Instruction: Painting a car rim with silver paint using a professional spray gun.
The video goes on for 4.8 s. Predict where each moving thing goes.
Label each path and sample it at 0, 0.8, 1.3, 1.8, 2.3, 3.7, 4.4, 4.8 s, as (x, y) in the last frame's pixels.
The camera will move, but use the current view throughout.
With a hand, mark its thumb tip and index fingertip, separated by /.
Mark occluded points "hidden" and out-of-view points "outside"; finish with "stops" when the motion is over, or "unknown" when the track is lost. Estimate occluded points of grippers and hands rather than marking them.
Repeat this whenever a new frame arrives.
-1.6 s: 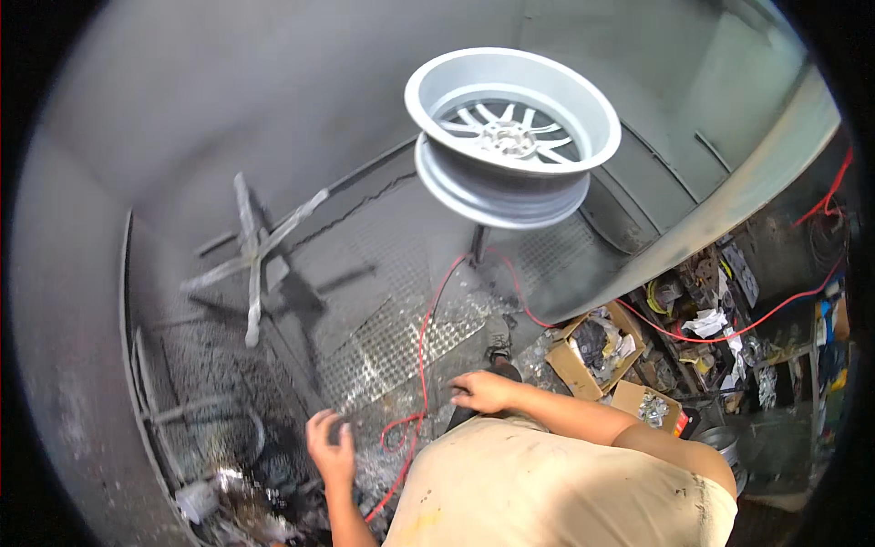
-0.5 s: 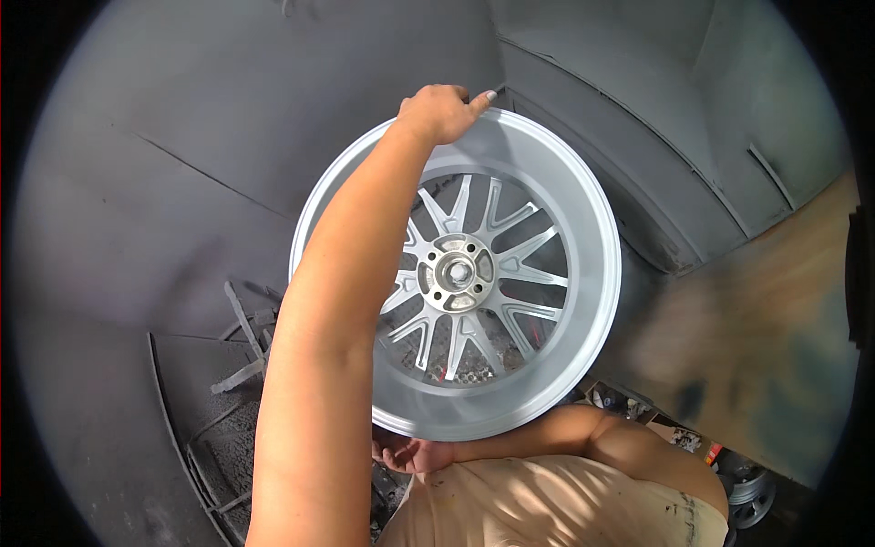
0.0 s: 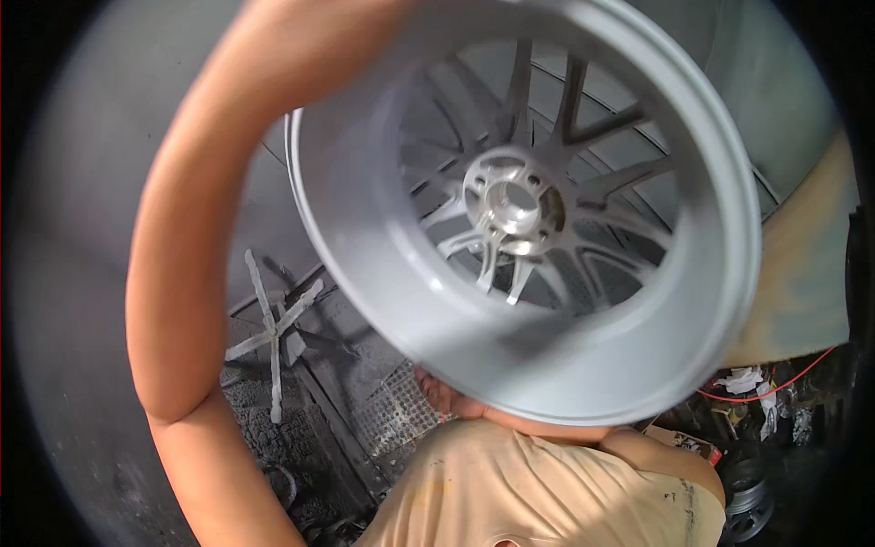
silver car rim: (520, 208) (518, 231) (529, 257) (509, 273) stops
spray gun with paint cup: outside outside outside outside outside outside (207, 536) outside
left hand: outside (419, 290)/(432, 287) (453, 358)/(458, 364) (472, 472)/(478, 462) outside outside outside outside
right hand: (444, 342)/(426, 357) (573, 414)/(561, 430) (627, 416)/(626, 430) (501, 371)/(510, 376) (392, 441)/(397, 435) outside/(218, 533) (204, 532)/(213, 523) outside

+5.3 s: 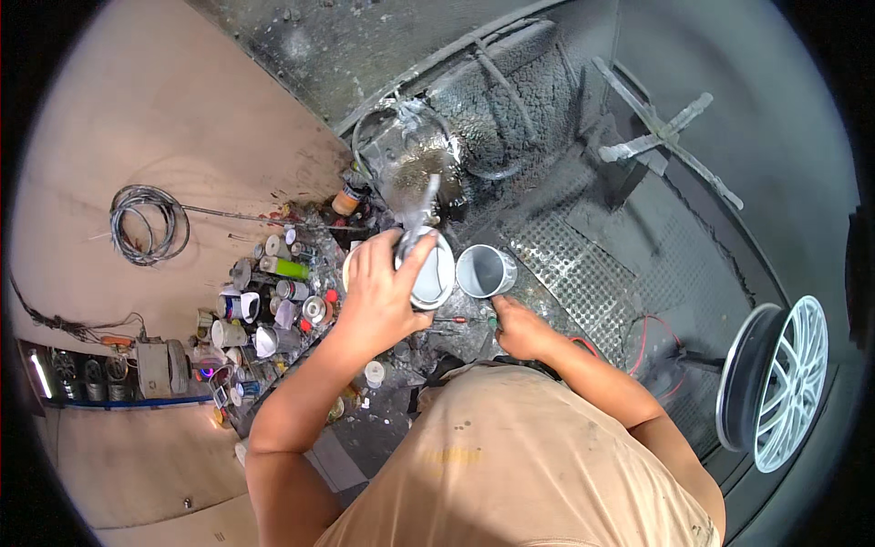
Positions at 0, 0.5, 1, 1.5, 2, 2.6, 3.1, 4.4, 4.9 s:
spray gun with paint cup: (487, 287) (475, 299) (437, 312) (449, 323) (462, 340) (450, 338) (425, 330) (456, 333) (463, 339)
open paint can with stirring stick: (410, 269) (400, 278) (369, 300) (314, 276) (303, 273) stops
metal thinner can: (314, 310) (314, 310) (314, 310) (314, 310) (314, 310) (307, 309) (342, 313) (317, 318) (297, 297)
left hand: (422, 310)/(430, 235) (424, 313)/(461, 255) (389, 328)/(355, 275) (333, 286)/(307, 272) (328, 288)/(300, 292) (330, 314)/(301, 305) (366, 334)/(341, 295) (362, 324)/(336, 314) (332, 301)/(313, 299)
right hand: (504, 329)/(495, 300) (487, 343)/(479, 310) (451, 355)/(443, 328) (453, 368)/(461, 344) (462, 382)/(472, 364) (453, 378)/(464, 358) (445, 365)/(439, 341) (454, 376)/(461, 351) (448, 380)/(454, 360)

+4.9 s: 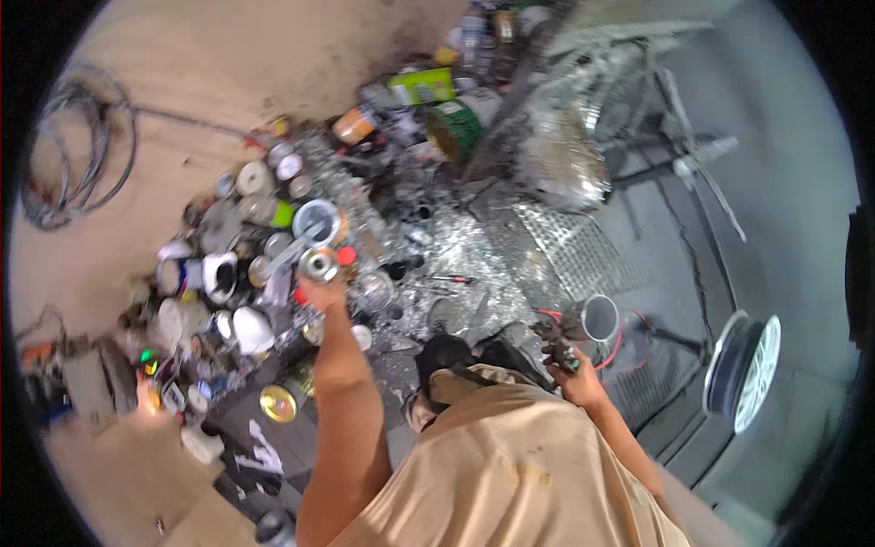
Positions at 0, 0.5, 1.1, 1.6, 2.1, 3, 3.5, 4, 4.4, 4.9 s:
spray gun with paint cup: (582, 331) (593, 328) (669, 370) (705, 437) (760, 414) (769, 448) (700, 463) (688, 493) (709, 459) (695, 481)
metal thinner can: (320, 265) (362, 289) hidden hidden hidden hidden hidden hidden hidden hidden
left hand: (343, 262)/(312, 258) (520, 318)/(527, 308) (670, 392)/(676, 391) (719, 409)/(723, 407) (758, 360)/(760, 362) (761, 399)/(761, 403) (713, 459)/(715, 461) (742, 396)/(747, 397) (740, 369)/(748, 373) (742, 357)/(749, 363)
right hand: (551, 371)/(552, 349) (564, 365)/(566, 348) (645, 392)/(645, 381) (701, 430)/(696, 424) (756, 404)/(753, 402) (769, 429)/(764, 434) (703, 447)/(701, 444) (694, 478)/(685, 479) (714, 450)/(708, 444) (701, 463)/(694, 466)

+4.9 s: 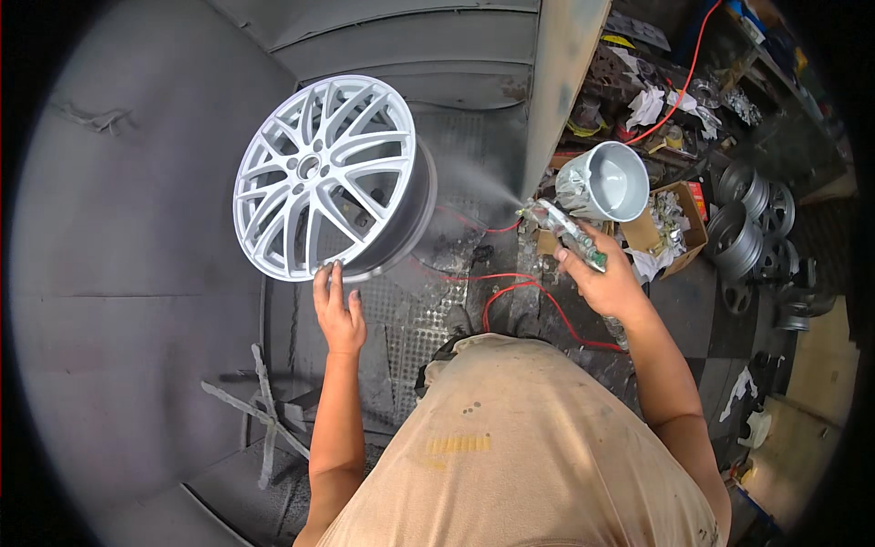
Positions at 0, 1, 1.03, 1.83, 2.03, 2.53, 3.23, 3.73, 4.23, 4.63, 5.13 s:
silver car rim: (332, 179) (319, 193) (319, 193) (319, 193) (320, 192) (331, 190) (328, 219) (316, 223) (303, 235) (289, 247) (289, 244)
spray gun with paint cup: (584, 205) (535, 266) (535, 270) (531, 275) (566, 226) (514, 287) (494, 329) (519, 296) (495, 309) (439, 346) (479, 289)
left hand: (351, 291)/(338, 263) (472, 281)/(473, 280) (481, 282)/(481, 285) (454, 289)/(451, 277) (364, 287)/(349, 263) (323, 305)/(318, 280) (330, 330)/(321, 308) (306, 344)/(299, 321) (288, 348)/(284, 329) (313, 354)/(299, 336) (296, 350)/(284, 334)
right hand: (560, 258)/(563, 233) (519, 310)/(516, 293) (518, 317)/(514, 299) (524, 323)/(516, 301) (549, 283)/(544, 247) (511, 349)/(496, 320) (494, 373)/(487, 341) (499, 347)/(504, 313) (477, 360)/(477, 323) (435, 390)/(435, 375) (462, 334)/(466, 317)

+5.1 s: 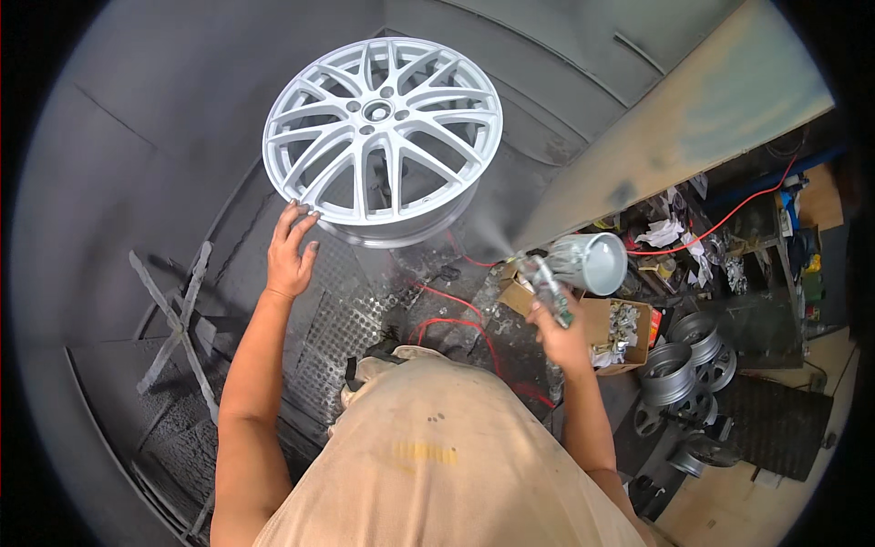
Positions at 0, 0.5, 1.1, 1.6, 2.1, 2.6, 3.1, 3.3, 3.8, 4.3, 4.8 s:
spray gun with paint cup: (566, 273) (559, 282) (503, 291) (567, 267) (596, 256) (500, 287) (592, 261) (564, 276) (623, 263) (541, 303) (477, 162)
left hand: (315, 242)/(315, 217) (300, 221)/(299, 197) (308, 235)/(309, 208) (285, 216)/(291, 194) (354, 244)/(350, 209) (290, 215)/(292, 191) (377, 358)/(382, 364) (395, 368)/(405, 370) (393, 389)/(385, 385) (400, 324)/(392, 301) (389, 296)/(394, 285)
right hand: (531, 306)/(533, 295) (528, 320)/(527, 299) (481, 328)/(479, 314) (533, 302)/(533, 289) (554, 287)/(553, 274) (480, 332)/(475, 313) (557, 289)/(554, 280) (535, 319)/(528, 305) (589, 294)/(586, 277) (528, 351)/(512, 326) (457, 235)/(442, 204)

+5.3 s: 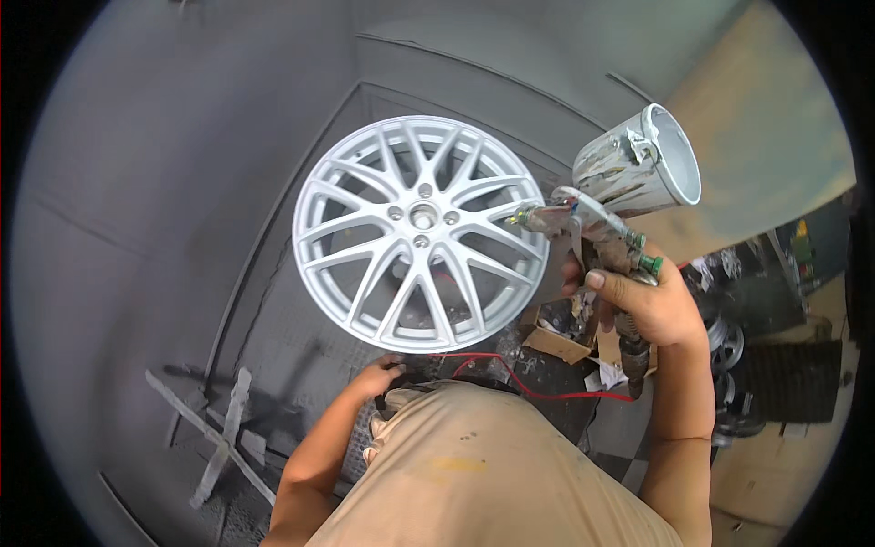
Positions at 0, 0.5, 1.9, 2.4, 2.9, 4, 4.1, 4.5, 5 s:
silver car rim: (421, 234) (419, 234) (415, 256) (419, 293) (410, 315) (426, 388) (426, 395) (437, 440) (435, 461)
spray gun with paint cup: (612, 196) (659, 246) (687, 263) (684, 345) (666, 404) (694, 446) (682, 466) (686, 478) (663, 520)
left hand: (403, 370)/(404, 364) (405, 341)/(415, 339) (339, 337)/(357, 325) (367, 384)/(385, 364) (348, 398)/(364, 379) (374, 460)/(383, 439) (366, 467)/(371, 445) (397, 498)/(406, 474) (400, 511)/(409, 488)
right hand: (590, 278)/(576, 253) (641, 308)/(628, 302) (643, 314)/(640, 313) (642, 399)/(638, 388) (637, 450)/(631, 440) (659, 475)/(659, 460) (652, 495)/(650, 481) (651, 504)/(652, 490) (631, 544)/(627, 533)

